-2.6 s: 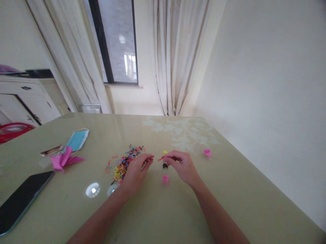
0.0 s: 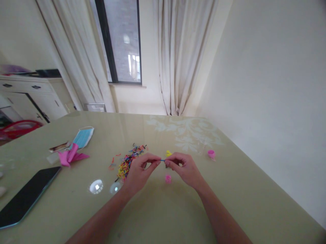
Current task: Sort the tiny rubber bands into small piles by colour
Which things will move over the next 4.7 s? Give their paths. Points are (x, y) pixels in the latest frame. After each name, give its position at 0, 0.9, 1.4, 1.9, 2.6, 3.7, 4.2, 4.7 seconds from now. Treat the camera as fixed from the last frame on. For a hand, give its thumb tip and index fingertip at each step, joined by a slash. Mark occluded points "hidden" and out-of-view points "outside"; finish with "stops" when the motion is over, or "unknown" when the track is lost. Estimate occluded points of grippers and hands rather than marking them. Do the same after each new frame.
blue rubber band: (163, 160) (181, 155) hidden hidden hidden hidden hidden hidden
yellow rubber band: hidden hidden hidden (161, 163) (174, 153) (172, 153) hidden hidden
left hand: (158, 160)/(160, 160) (144, 159)/(146, 160) (148, 152)/(149, 150) (161, 162)/(159, 159) (147, 160)/(148, 157) (143, 157)/(145, 158) (143, 153)/(145, 154) (157, 159)/(160, 159)
right hand: (165, 161)/(164, 164) (185, 155)/(183, 157) (182, 151)/(180, 152) (162, 163)/(160, 163) (175, 154)/(176, 154) (175, 154)/(172, 156) (175, 152)/(171, 153) (161, 160)/(158, 160)

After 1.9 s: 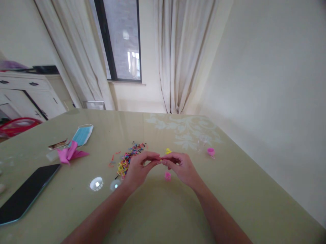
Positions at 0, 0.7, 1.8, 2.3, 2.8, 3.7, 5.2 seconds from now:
yellow rubber band: (161, 161) (174, 151) (172, 151) hidden hidden hidden hidden
left hand: (160, 160)/(159, 157) (147, 158)/(147, 155) (143, 155)/(145, 156) (143, 151)/(145, 152) (157, 157)/(160, 157) (158, 158)/(159, 156) (146, 150)/(148, 151)
right hand: (162, 161)/(160, 161) (175, 152)/(176, 152) (174, 152)/(172, 154) (174, 150)/(171, 151) (161, 158)/(158, 158) (166, 158)/(164, 161) (168, 156)/(167, 157)

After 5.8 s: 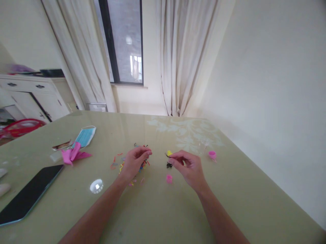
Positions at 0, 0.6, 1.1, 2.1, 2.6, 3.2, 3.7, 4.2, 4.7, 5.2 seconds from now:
black rubber band: (167, 156) (171, 162) hidden hidden hidden hidden hidden hidden hidden hidden
blue rubber band: hidden (159, 156) (164, 161) (176, 153) (184, 157) hidden hidden hidden hidden hidden
red rubber band: hidden hidden hidden hidden hidden (161, 159) (165, 159) (179, 156) (183, 166) hidden
left hand: (152, 151)/(151, 152) (157, 157)/(157, 156) (162, 162)/(161, 163) (148, 163)/(148, 166) (147, 161)/(151, 163) (159, 159)/(157, 157) (154, 154)/(157, 154) (145, 160)/(146, 162) (149, 154)/(150, 156) (161, 159)/(160, 160)
right hand: (171, 158)/(169, 158) (172, 163)/(169, 163) (165, 161)/(164, 162) (180, 152)/(178, 159) (184, 151)/(184, 154) (182, 154)/(181, 154) (168, 160)/(166, 165) (182, 157)/(176, 165) (186, 164)/(183, 167) (177, 167)/(176, 164)

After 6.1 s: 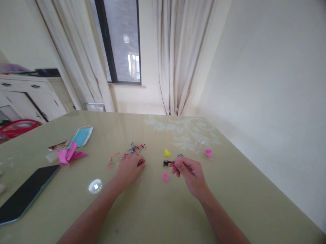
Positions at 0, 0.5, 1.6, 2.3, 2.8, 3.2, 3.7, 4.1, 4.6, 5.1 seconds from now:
yellow rubber band: hidden hidden (163, 163) (163, 165) (164, 165) (165, 165) (171, 166) (173, 151) (169, 150) hidden
left hand: (142, 164)/(143, 165) (143, 159)/(144, 162) (163, 163)/(164, 161) (163, 164)/(163, 165) (164, 166)/(163, 164) (163, 167)/(163, 167) (144, 162)/(145, 163) (142, 159)/(144, 161) (147, 154)/(151, 155) (157, 158)/(157, 158)
right hand: (175, 160)/(172, 170) (174, 156)/(172, 163) (160, 165)/(161, 170) (165, 163)/(163, 164) (166, 164)/(165, 168) (166, 166)/(165, 167) (175, 167)/(171, 166) (176, 151)/(174, 154) (169, 149)/(170, 152) (165, 151)/(165, 159)

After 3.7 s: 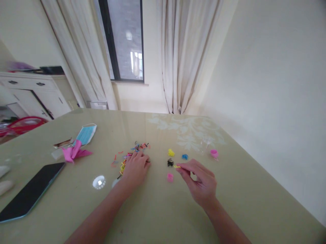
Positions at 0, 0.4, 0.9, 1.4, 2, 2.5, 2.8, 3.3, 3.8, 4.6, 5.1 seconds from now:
yellow rubber band: (176, 166) (177, 150) (172, 149) hidden hidden hidden hidden hidden hidden hidden hidden
black rubber band: hidden hidden hidden (162, 158) (175, 157) (177, 163) (181, 164) (186, 166) (172, 157) hidden hidden
red rubber band: hidden hidden hidden hidden hidden hidden hidden hidden hidden (164, 162) (175, 162)
left hand: (148, 161)/(149, 162) (146, 158)/(147, 160) (151, 153)/(155, 154) (161, 157)/(161, 158) (145, 159)/(147, 157) (145, 158)/(146, 160) (144, 157)/(146, 159) (143, 153)/(147, 152) (150, 151)/(150, 151) (162, 161)/(162, 161) (147, 159)/(147, 160)
right hand: (180, 167)/(177, 166) (180, 150)/(178, 154) (173, 148)/(174, 151) (169, 151)/(169, 158) (178, 156)/(175, 156) (177, 164)/(176, 162) (184, 164)/(186, 161) (189, 165)/(195, 163) (174, 157)/(175, 156) (164, 163)/(163, 163) (178, 161)/(176, 164)

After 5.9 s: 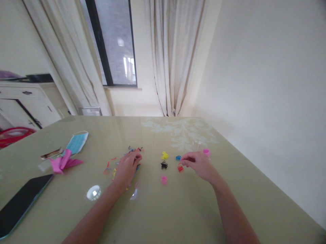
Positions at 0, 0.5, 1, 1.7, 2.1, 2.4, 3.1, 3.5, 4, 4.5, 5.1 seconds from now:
blue rubber band: hidden hidden hidden hidden hidden hidden (162, 166) (168, 167) (178, 157) hidden hidden
black rubber band: hidden hidden hidden hidden hidden hidden hidden hidden hidden (148, 160) (158, 166)
left hand: (140, 157)/(141, 160) (138, 155)/(141, 156) (142, 156)/(142, 156) (140, 155)/(141, 158) (138, 154)/(140, 156) (145, 155)/(145, 157) (153, 161)/(155, 160) (141, 168)/(144, 167) (140, 164)/(143, 165) (147, 156)/(148, 155) (157, 165)/(155, 164)
right hand: (182, 161)/(181, 163) (182, 165)/(180, 168) (170, 163)/(168, 165) (163, 164)/(161, 166) (159, 166)/(157, 167) (156, 166)/(155, 167) (164, 167)/(163, 168) (171, 165)/(169, 165) (180, 156)/(178, 158) (176, 154)/(174, 155) (158, 169)/(157, 169)

